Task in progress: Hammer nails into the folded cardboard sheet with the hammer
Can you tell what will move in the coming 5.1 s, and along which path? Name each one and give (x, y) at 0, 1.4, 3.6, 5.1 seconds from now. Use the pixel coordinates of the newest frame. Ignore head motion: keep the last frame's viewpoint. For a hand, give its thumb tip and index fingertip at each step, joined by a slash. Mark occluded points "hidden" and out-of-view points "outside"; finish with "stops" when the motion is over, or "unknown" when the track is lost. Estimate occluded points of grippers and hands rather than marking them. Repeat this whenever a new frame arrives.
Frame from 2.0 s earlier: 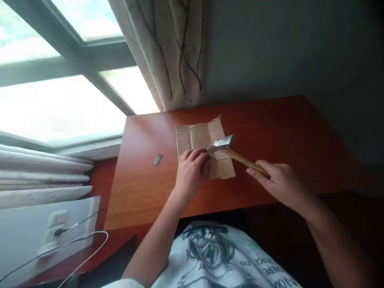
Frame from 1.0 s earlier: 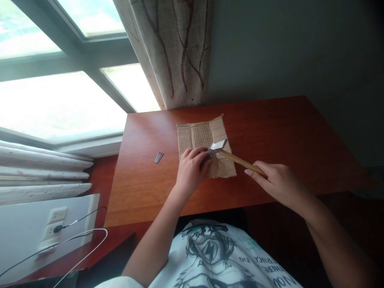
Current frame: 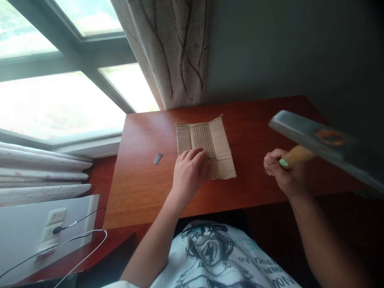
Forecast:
hammer with wooden handle: hidden (296, 150) (286, 155) (287, 155)
steel nail: hidden (157, 159) (205, 155) (206, 155)
left hand: (205, 161)/(207, 154) (160, 158)/(159, 159) (203, 157)/(206, 157) (206, 158)/(207, 157)

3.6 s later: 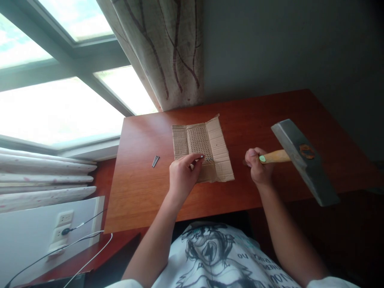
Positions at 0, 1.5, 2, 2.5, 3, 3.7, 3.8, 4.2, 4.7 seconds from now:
hammer with wooden handle: (287, 156) (288, 157) (268, 157) (250, 157) (233, 156) (229, 158) stops

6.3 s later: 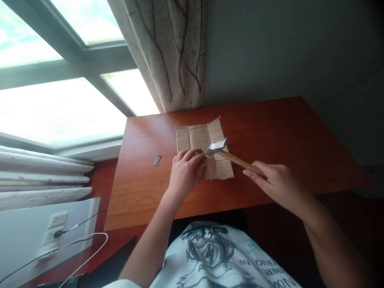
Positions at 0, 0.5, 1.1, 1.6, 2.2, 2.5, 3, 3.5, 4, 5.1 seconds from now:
hammer with wooden handle: (231, 157) (226, 158) (226, 158) (225, 159) (225, 160) (224, 160) (265, 147) (290, 144) (284, 143) (281, 141)
left hand: (203, 164)/(204, 157) (203, 164)/(204, 158) (203, 164)/(204, 158) (203, 164)/(204, 159) (203, 164)/(204, 158) (203, 164)/(204, 158) (203, 164)/(204, 158) (202, 164)/(204, 158) (198, 162)/(200, 155) (156, 159)/(155, 160)
right hand: (245, 173)/(257, 181) (241, 174)/(253, 180) (240, 173)/(251, 180) (238, 174)/(249, 180) (238, 173)/(248, 179) (237, 174)/(248, 180) (253, 158)/(259, 166) (256, 145)/(257, 159) (251, 145)/(252, 159) (250, 144)/(251, 158)

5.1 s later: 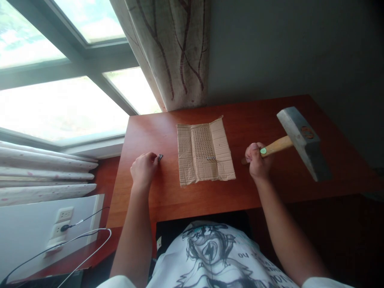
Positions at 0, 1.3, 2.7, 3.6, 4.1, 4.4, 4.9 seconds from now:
hammer with wooden handle: (287, 142) (290, 147) (288, 148) (286, 148) (285, 149) (282, 148) (232, 152)
steel nail: (158, 158) (202, 156) stops
left hand: (158, 158)/(157, 159) (203, 158)/(203, 158) stops
right hand: (253, 144)/(255, 159) (254, 146)/(255, 160) (253, 147)/(254, 160) (252, 147)/(253, 160) (252, 147)/(253, 161) (251, 146)/(252, 160) (244, 168)/(255, 173)

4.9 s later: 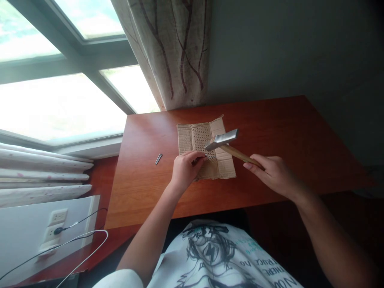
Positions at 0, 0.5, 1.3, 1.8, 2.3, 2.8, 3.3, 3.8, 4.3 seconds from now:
hammer with wooden handle: (233, 151) (227, 156) (228, 156) (230, 156) (229, 157) (227, 156) (225, 158) (225, 158) (271, 144)
right hand: (245, 166)/(256, 172) (244, 169)/(259, 175) (243, 171)/(258, 176) (244, 171)/(259, 178) (244, 171)/(258, 178) (242, 171)/(255, 177) (240, 171)/(253, 177) (240, 171)/(251, 177) (257, 154)/(265, 165)

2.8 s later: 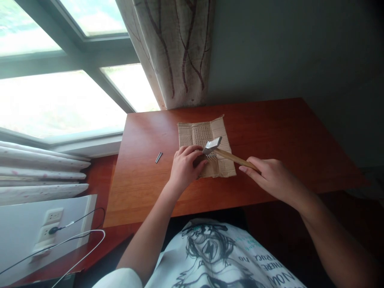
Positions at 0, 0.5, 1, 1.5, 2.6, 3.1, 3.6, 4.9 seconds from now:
hammer with wooden handle: (227, 154) (226, 157) (225, 156) (270, 143) (283, 138) (293, 139) (293, 140) (285, 144)
steel nail: hidden hidden hidden hidden (159, 157) (158, 158) (158, 155) (201, 154)
left hand: (205, 160)/(205, 155) (205, 160)/(205, 155) (205, 160)/(205, 155) (205, 160)/(205, 155) (158, 155)/(158, 154) (159, 156)/(157, 158) (158, 155)/(157, 156) (201, 156)/(202, 156)
right hand: (242, 169)/(254, 175) (240, 169)/(252, 176) (240, 169)/(250, 175) (256, 153)/(264, 163) (255, 141)/(257, 155) (261, 141)/(260, 156) (261, 142)/(260, 157) (257, 144)/(258, 157)

